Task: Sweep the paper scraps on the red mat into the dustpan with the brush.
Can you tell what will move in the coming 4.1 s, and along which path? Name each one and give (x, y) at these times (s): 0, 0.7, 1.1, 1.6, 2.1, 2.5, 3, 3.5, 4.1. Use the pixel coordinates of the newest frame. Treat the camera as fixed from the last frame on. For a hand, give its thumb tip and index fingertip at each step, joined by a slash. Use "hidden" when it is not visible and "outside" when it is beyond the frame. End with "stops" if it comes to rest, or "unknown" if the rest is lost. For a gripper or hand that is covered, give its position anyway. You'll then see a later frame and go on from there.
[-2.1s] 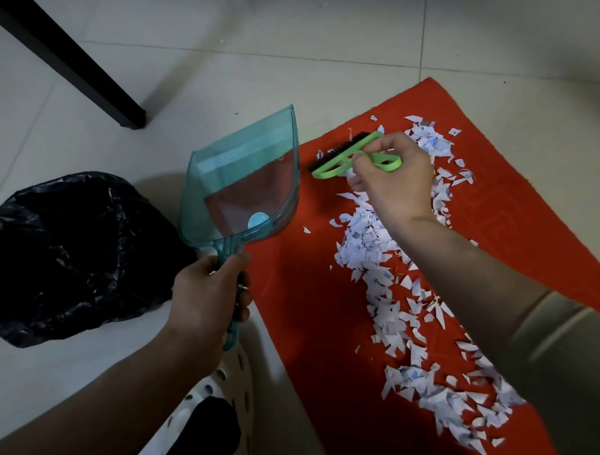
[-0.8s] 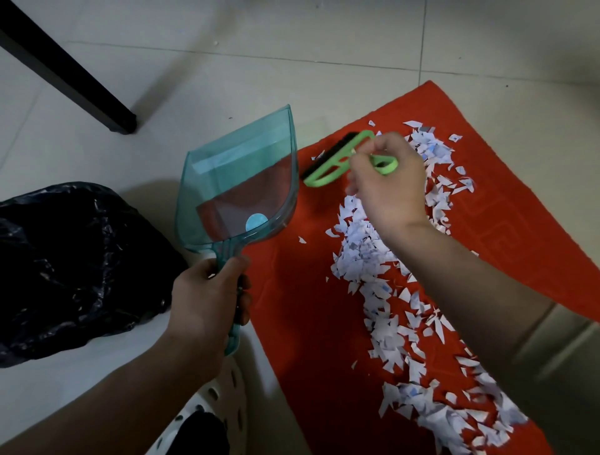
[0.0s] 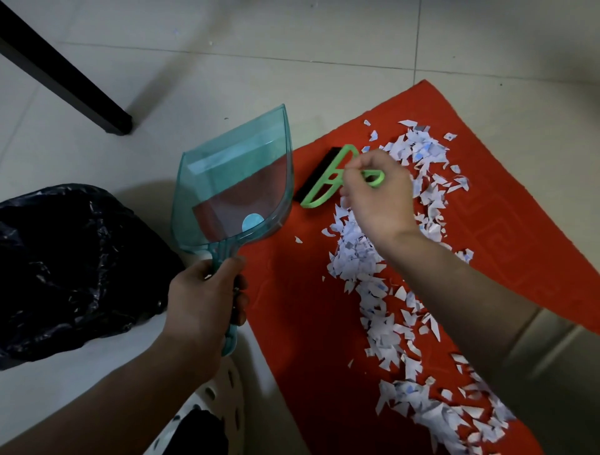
translucent teal dustpan: (234, 188) (229, 198) (232, 199) (247, 200) (250, 189) (259, 174) (273, 165) stops
small green hand brush: (331, 176) (312, 228) (327, 210) (351, 213) (392, 136) (395, 111) (390, 123) (408, 141) (402, 159)
pile of white paper scraps: (398, 296) (398, 296) (398, 296) (401, 298) (419, 287) (419, 287) (419, 271) stops
left hand: (241, 258)/(246, 268) (239, 272)/(240, 281) (243, 271)/(245, 280) (255, 270)/(258, 285) (256, 260)/(256, 276) (259, 243)/(262, 260) (273, 233)/(273, 250) stops
right hand: (348, 169)/(345, 173) (334, 214)/(326, 222) (353, 200)/(346, 207) (367, 192)/(362, 199) (407, 136)/(411, 135) (409, 105)/(416, 103) (400, 119)/(400, 117) (425, 125)/(416, 137) (411, 147)/(403, 152)

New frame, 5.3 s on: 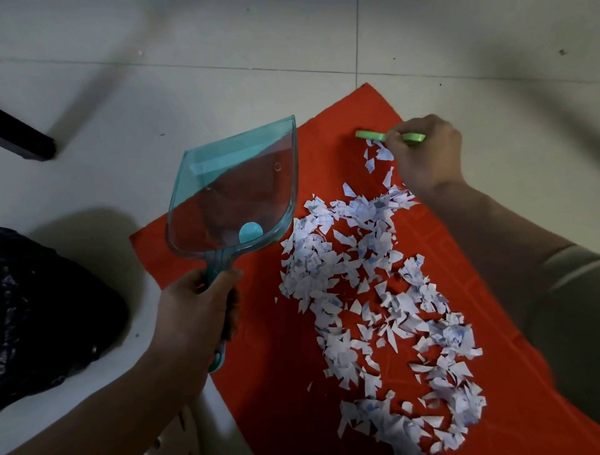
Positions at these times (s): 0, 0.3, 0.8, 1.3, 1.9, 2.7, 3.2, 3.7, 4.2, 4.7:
translucent teal dustpan: (234, 194) (233, 191) (235, 194) (234, 203) (234, 212) (241, 212) stops
small green hand brush: (385, 137) (402, 142) (394, 171) (394, 188) (399, 190) (409, 164) (405, 184) (399, 178) (399, 178) (401, 184)
pile of white paper scraps: (375, 296) (377, 295) (376, 301) (376, 311) stops
left hand: (239, 268)/(239, 288) (239, 263)/(241, 282) (241, 267)/(242, 287) (241, 277)/(241, 299) (242, 288)/(242, 311) (247, 289)/(246, 312) stops
right hand: (395, 128)/(387, 132) (421, 126)/(409, 131) (406, 152)/(397, 162) (408, 166)/(402, 184) (412, 170)/(408, 185) (413, 162)/(411, 157) (411, 180)/(402, 176) (407, 174)/(400, 169) (409, 166)/(398, 170) (410, 164)/(403, 177)

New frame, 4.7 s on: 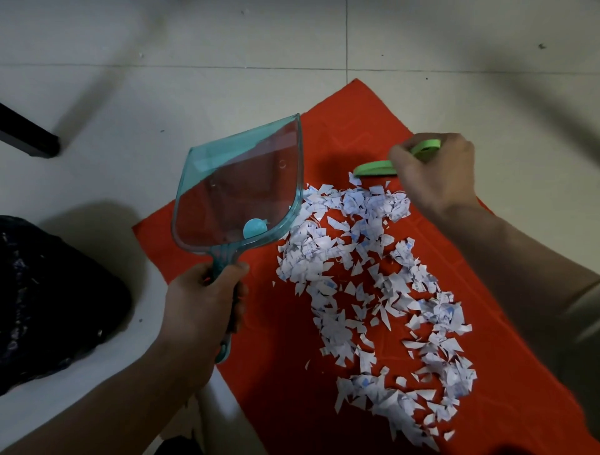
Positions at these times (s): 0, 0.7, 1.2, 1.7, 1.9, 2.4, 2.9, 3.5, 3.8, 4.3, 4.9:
translucent teal dustpan: (239, 191) (239, 194) (241, 197) (248, 196) (249, 198) (250, 198) (240, 198) (231, 198) (224, 198) (213, 200) (195, 203)
small green hand brush: (389, 167) (404, 159) (425, 151) (425, 172) (418, 170) (410, 181) (383, 178) (370, 190) (372, 193) (356, 199) (334, 204)
pile of white paper scraps: (369, 288) (370, 291) (370, 291) (370, 291) (370, 291) (370, 291) (370, 293) (368, 296) (366, 297) stops
left hand: (246, 262)/(245, 284) (246, 264)/(247, 288) (252, 270)/(250, 294) (257, 269)/(257, 292) (258, 270)/(256, 294) (260, 270)/(258, 293) (250, 270)/(250, 293) (241, 271)/(242, 290) (237, 270)/(238, 289) (226, 270)/(227, 292) (209, 274)/(208, 299)
right hand: (396, 147)/(391, 161) (415, 149)/(403, 154) (435, 145)/(423, 147) (442, 156)/(430, 170) (427, 164)/(416, 174) (419, 173)/(409, 184) (395, 171)/(384, 182) (378, 183)/(368, 195) (383, 174)/(383, 196) (361, 176)/(372, 198) (333, 178)/(344, 192)

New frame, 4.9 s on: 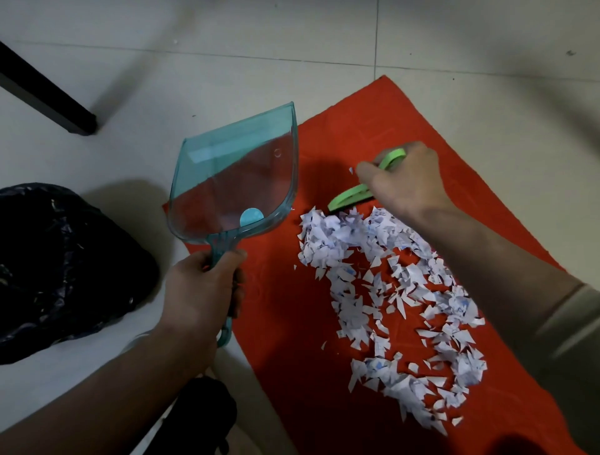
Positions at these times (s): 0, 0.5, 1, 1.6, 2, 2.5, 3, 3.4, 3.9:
translucent teal dustpan: (234, 180) (224, 187) (221, 198) (210, 199) (210, 198) (218, 201) (228, 229) (230, 224) (225, 225)
small green hand brush: (361, 191) (357, 189) (363, 188) (311, 211) (306, 214) (324, 236) (331, 271) (343, 249) (316, 253)
pile of white paper scraps: (384, 284) (383, 286) (381, 286) (379, 288) (378, 290) (381, 295) (386, 305) (388, 308) (377, 306)
left hand: (243, 249)/(241, 271) (234, 256)/(232, 273) (231, 267)/(233, 287) (223, 267)/(224, 283) (224, 266)/(223, 284) (231, 270)/(232, 285) (242, 298)/(240, 313) (244, 296)/(245, 308) (237, 294)/(238, 307)
right hand: (363, 167)/(372, 180) (361, 174)/(360, 186) (369, 172)/(371, 189) (310, 199)/(308, 206) (305, 203)/(301, 208) (324, 218)/(327, 230) (336, 266)/(328, 271) (346, 234)/(334, 236) (330, 239)/(315, 229)

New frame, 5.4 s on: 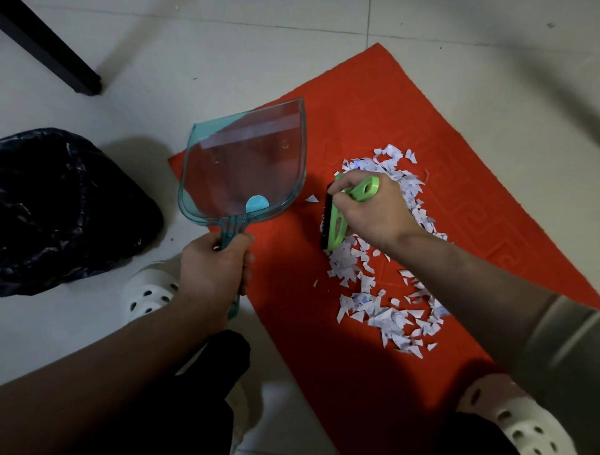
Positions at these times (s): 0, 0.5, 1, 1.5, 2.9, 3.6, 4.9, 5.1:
translucent teal dustpan: (243, 169) (248, 169) (243, 177) (247, 176) (269, 190) (284, 204) (315, 210) (323, 213)
small green hand brush: (337, 212) (347, 223) (338, 221) (348, 231) (350, 282) (362, 299) (418, 301) (426, 316)
pile of white paper scraps: (377, 250) (380, 255) (377, 257) (381, 263) (389, 230) (394, 234) (414, 225) (416, 228)
left hand: (250, 233)/(249, 246) (254, 233)/(254, 246) (250, 240)/(249, 253) (254, 239)/(253, 252) (267, 255)/(266, 268) (277, 273)/(275, 287) (306, 277)/(302, 291) (312, 282)/(308, 294)
right hand: (341, 194)/(329, 197) (351, 199)/(336, 186) (344, 201)/(336, 178) (350, 210)/(343, 197) (359, 269)/(344, 246) (365, 291)/(351, 273) (429, 297)/(413, 289) (439, 311)/(422, 302)

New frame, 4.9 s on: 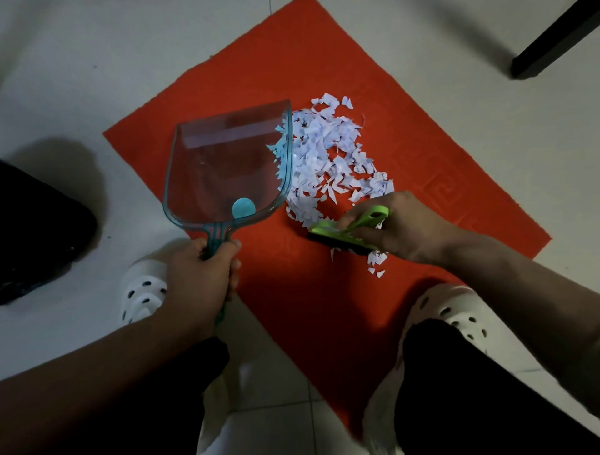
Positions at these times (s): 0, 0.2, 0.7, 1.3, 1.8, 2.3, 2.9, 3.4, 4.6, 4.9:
small green hand brush: (345, 237) (352, 248) (348, 227) (357, 234) (363, 251) (361, 239) (352, 220) (338, 226) (328, 215) (329, 244)
pile of white paper scraps: (330, 169) (330, 170) (326, 170) (323, 172) (324, 172) (324, 172) (320, 168) (317, 166) stops
right hand: (354, 232)/(338, 227) (363, 241)/(346, 237) (357, 232)/(343, 227) (370, 241)/(356, 238) (373, 253)/(362, 253) (373, 240)/(362, 239) (366, 223)/(352, 223) (350, 226)/(337, 227) (343, 222)/(329, 222) (342, 240)/(330, 242)

